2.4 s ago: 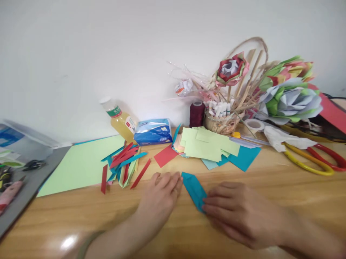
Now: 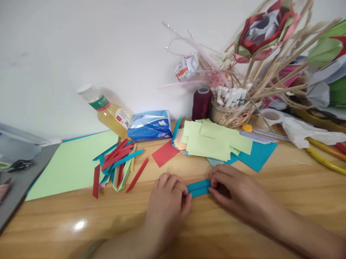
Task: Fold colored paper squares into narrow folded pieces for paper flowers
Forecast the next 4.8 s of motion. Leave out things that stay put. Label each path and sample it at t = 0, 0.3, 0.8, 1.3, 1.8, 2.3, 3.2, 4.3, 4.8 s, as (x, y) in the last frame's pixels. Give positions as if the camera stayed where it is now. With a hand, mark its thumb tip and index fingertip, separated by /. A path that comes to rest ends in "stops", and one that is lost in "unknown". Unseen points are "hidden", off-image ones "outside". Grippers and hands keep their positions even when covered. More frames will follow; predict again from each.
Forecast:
left hand: (185, 192)/(186, 196) (185, 191)/(186, 196) (186, 195)/(187, 200) (180, 203)/(188, 197) (180, 203)/(188, 198) (176, 209)/(184, 212) (181, 209)/(194, 197) (183, 206)/(196, 196) (181, 205)/(192, 197)
right hand: (215, 185)/(214, 191) (217, 186)/(209, 188) (211, 225)/(193, 191) (215, 233)/(195, 192) (217, 234)/(195, 192) (217, 236)/(196, 193) (214, 215)/(198, 186) (226, 241)/(198, 192) (229, 237)/(206, 186)

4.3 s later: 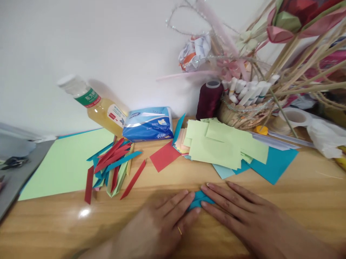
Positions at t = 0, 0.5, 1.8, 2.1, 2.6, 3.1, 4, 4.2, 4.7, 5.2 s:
teal folded paper strip: (201, 199) (205, 197) (201, 197) (200, 200) (200, 204) (201, 200) (198, 207) (200, 228) (205, 234) (207, 213)
left hand: (183, 223)/(199, 210) (181, 221)/(194, 209) (190, 229)/(192, 209) (192, 218)/(195, 210) (191, 211)/(193, 213) (184, 195)/(181, 199) (196, 212)/(187, 209) (209, 233)/(195, 228) (204, 246)/(199, 247) (185, 206)/(183, 211)
right hand: outside/(201, 205) outside/(210, 199) outside/(207, 206) (219, 247)/(203, 203) (222, 214)/(209, 205) (216, 194)/(215, 199) (218, 212)/(211, 215) (207, 236)/(197, 236) (209, 235)/(205, 245) (212, 222)/(207, 226)

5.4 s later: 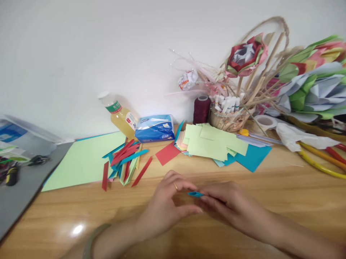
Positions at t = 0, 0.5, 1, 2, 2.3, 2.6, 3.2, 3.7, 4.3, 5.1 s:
teal folded paper strip: (198, 194) (198, 197) (199, 195) (209, 200) (200, 204) (200, 204) (202, 202) (201, 197) (202, 190) (204, 204)
left hand: (203, 206)/(195, 191) (196, 193)/(192, 201) (191, 192)/(191, 196) (198, 200)/(210, 213) (206, 206)/(210, 218) (203, 203)/(204, 217) (197, 202)/(200, 216) (195, 198)/(194, 204) (190, 191)/(189, 203) (197, 207)/(199, 200)
right hand: (201, 197)/(201, 210) (201, 201)/(205, 215) (202, 196)/(204, 206) (207, 203)/(199, 202) (206, 206)/(197, 210) (207, 205)/(196, 211) (208, 200)/(204, 207) (215, 189)/(205, 181) (216, 188)/(217, 199) (211, 195)/(214, 208)

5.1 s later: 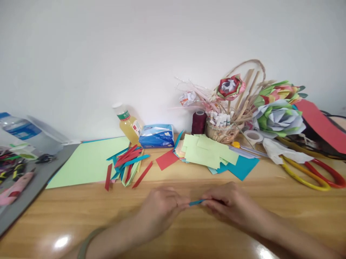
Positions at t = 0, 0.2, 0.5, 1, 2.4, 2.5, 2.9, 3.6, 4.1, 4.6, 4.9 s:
teal folded paper strip: (196, 203) (192, 201) (136, 160) (135, 164) stops
light green paper sheet: (203, 157) (203, 157) (203, 157) (199, 150) (159, 155) (158, 155) (174, 161) (189, 176) (195, 184) stops
light green paper sheet: hidden hidden hidden hidden (148, 214) (166, 206) (192, 190) (204, 138) (203, 143) stops
left hand: (189, 203)/(192, 199) (186, 199)/(187, 203) (133, 165)/(135, 162) (183, 167)/(187, 161) (147, 163)/(149, 162) (146, 162)/(148, 161) (157, 166)/(160, 166) (173, 175)/(178, 176) (180, 185)/(185, 187) stops
right hand: (203, 196)/(205, 209) (205, 198)/(207, 209) (221, 171)/(219, 178) (210, 161)/(204, 159) (166, 231)/(160, 214) (180, 217)/(172, 206) (210, 201)/(202, 197) (218, 149)/(212, 144) (201, 122)/(194, 119) (196, 123)/(191, 119) (198, 122)/(192, 118)

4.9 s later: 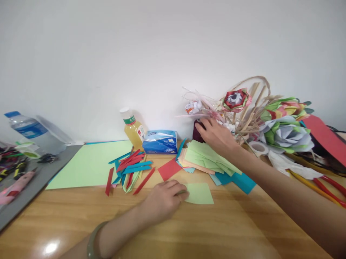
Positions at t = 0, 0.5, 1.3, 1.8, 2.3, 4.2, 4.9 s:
left hand: (183, 196)/(188, 197) (187, 196)/(186, 198) (179, 202)/(179, 199) (180, 196)/(183, 200) (180, 194)/(184, 201) (179, 194)/(180, 203) (188, 224)/(185, 205)
right hand: (203, 132)/(197, 127) (205, 195)/(203, 199) (209, 193)/(213, 200) (209, 189)/(214, 198) (210, 187)/(214, 197) unknown

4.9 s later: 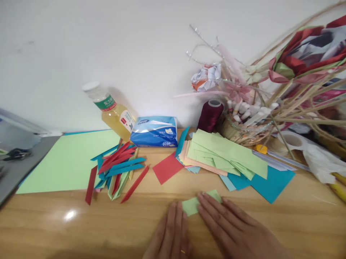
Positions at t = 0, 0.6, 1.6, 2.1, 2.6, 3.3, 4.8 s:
light green paper sheet: (201, 203) (196, 202) (196, 204) (197, 204) (200, 242) (209, 223) (205, 216)
left hand: (190, 238)/(187, 214) outside/(207, 224) (190, 242)/(187, 221) (191, 240)/(193, 219) outside/(200, 247) (190, 243)/(193, 236) (187, 245)/(193, 241)
right hand: (213, 241)/(198, 209) outside/(210, 200) outside/(226, 211) (221, 208)/(219, 212) outside/(211, 256) (214, 241)/(210, 239) (206, 231)/(209, 244)

